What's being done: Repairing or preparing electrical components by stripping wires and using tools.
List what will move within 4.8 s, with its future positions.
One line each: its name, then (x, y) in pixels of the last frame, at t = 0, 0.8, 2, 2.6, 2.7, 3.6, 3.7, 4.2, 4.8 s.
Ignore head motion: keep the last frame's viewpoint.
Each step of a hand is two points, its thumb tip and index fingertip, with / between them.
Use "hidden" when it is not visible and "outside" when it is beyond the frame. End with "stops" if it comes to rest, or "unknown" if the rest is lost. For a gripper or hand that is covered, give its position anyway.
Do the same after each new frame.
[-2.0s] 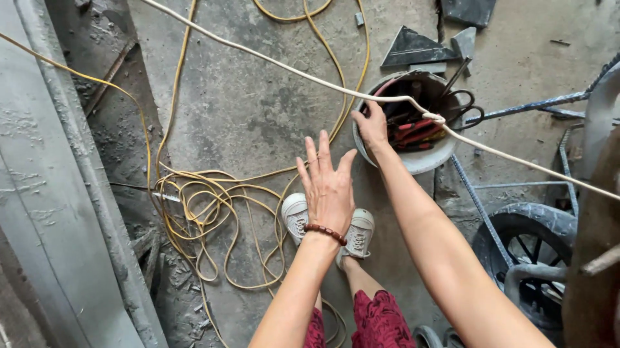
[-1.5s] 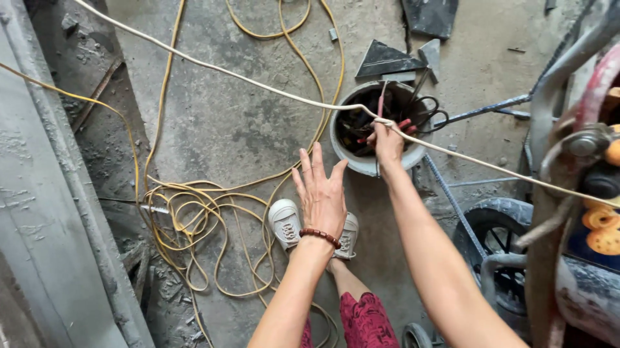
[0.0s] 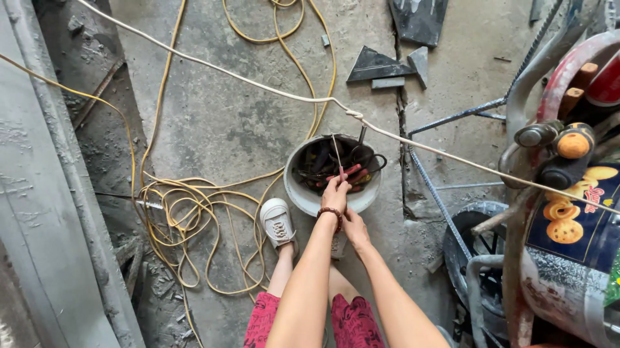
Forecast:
white tool bucket with wire handle: (333, 175) (320, 208) outside outside outside outside outside outside outside
left hand: (346, 182)/(344, 174) (338, 210)/(323, 187) unknown
right hand: (342, 213)/(342, 209) (337, 239)/(338, 250) unknown

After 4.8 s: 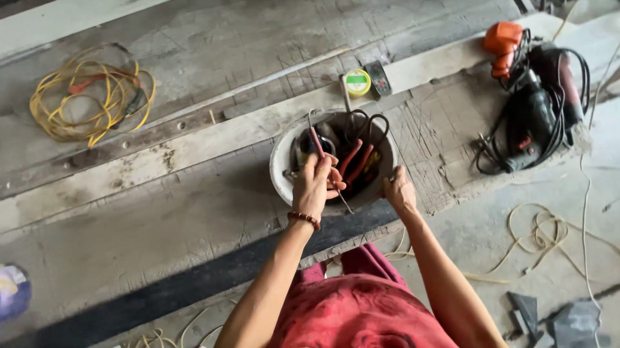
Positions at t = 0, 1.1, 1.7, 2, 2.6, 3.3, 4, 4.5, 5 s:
snips with curved red handles: (354, 162) (354, 162) (354, 162) (348, 164) (359, 161) (339, 178) (353, 176) stops
left hand: (327, 158)/(335, 163) (321, 166)/(334, 143) (322, 157)/(337, 140) (333, 163)/(337, 151) (354, 158)/(350, 151) (310, 174)/(307, 165) (341, 150)/(347, 141) (347, 159)/(342, 151) (368, 207)/(353, 178)
right hand: (383, 176)/(395, 171) (324, 176)/(331, 168) (379, 135)/(372, 129) (364, 148)/(362, 124) (385, 151)/(385, 132) (381, 149)/(383, 134) (359, 169)/(361, 143) (354, 192)/(358, 168) (413, 256)/(419, 237)

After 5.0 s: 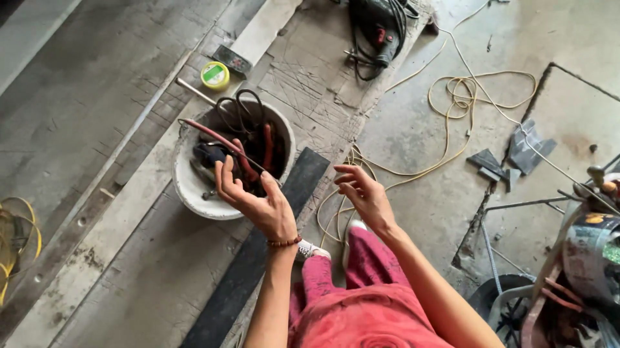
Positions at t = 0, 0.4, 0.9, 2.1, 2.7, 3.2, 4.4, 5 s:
pliers with pinkish-red handles: (562, 295) (562, 295) (562, 295) (540, 302) (553, 290) (570, 195) (207, 226) (226, 204)
left hand: (263, 174)/(227, 159) (370, 189)/(348, 167) (564, 244)/(588, 225) (614, 277)/outside (605, 259)/outside (554, 204)/(554, 188) (198, 218)/(192, 217) (238, 198)/(237, 198)
right hand: (343, 186)/(337, 168) (408, 208)/(406, 191) (569, 269)/(572, 254) (533, 294)/(532, 300) (542, 286)/(536, 285) (548, 211)/(540, 203) (284, 168)/(281, 144) (272, 176)/(263, 152)

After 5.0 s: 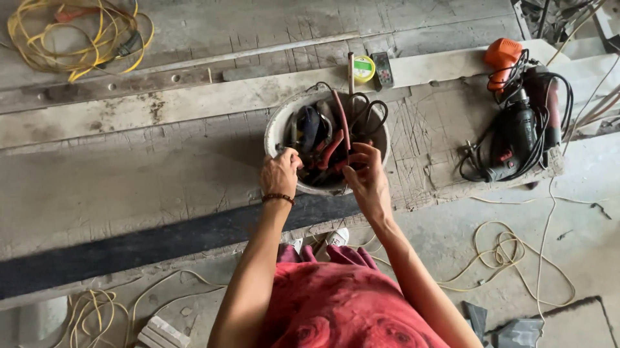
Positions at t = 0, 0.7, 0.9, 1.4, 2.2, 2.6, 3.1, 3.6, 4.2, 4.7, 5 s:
left hand: (296, 158)/(295, 158) (298, 156)/(296, 134) (339, 159)/(343, 139) (444, 246)/(466, 232) outside outside outside outside outside outside outside
right hand: (346, 169)/(357, 146) (349, 179)/(357, 161) (357, 183)/(369, 163) (431, 260)/(450, 253) outside outside outside outside outside outside outside

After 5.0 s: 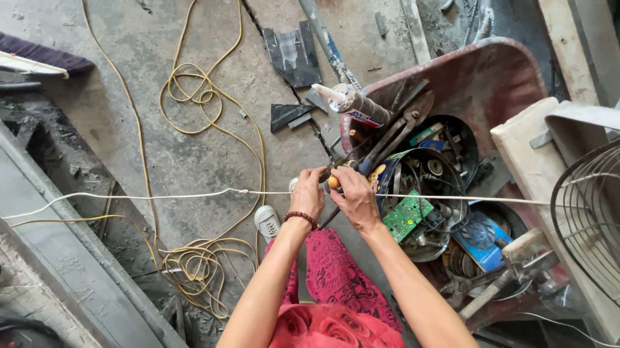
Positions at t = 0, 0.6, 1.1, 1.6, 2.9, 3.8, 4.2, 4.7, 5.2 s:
screwdriver with orange-capped handle: (333, 182) (328, 178) (220, 242) outside outside outside outside outside outside
left hand: (318, 189)/(323, 167) (331, 181)/(329, 159) (246, 236)/(211, 217) outside outside outside outside outside outside
right hand: (332, 188)/(334, 170) (323, 183)/(330, 167) (231, 246)/(219, 219) outside outside outside outside outside outside

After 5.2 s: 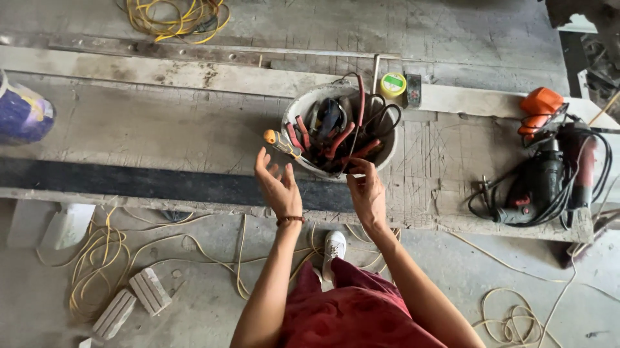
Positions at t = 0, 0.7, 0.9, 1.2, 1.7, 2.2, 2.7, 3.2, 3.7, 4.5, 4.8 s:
left hand: (291, 167)/(263, 151) (413, 227)/(406, 198) (460, 271)/(463, 239) outside/(568, 336) outside outside outside outside outside outside outside
right hand: (349, 175)/(353, 161) (423, 245)/(437, 232) (464, 290)/(482, 281) outside outside outside outside outside outside outside outside

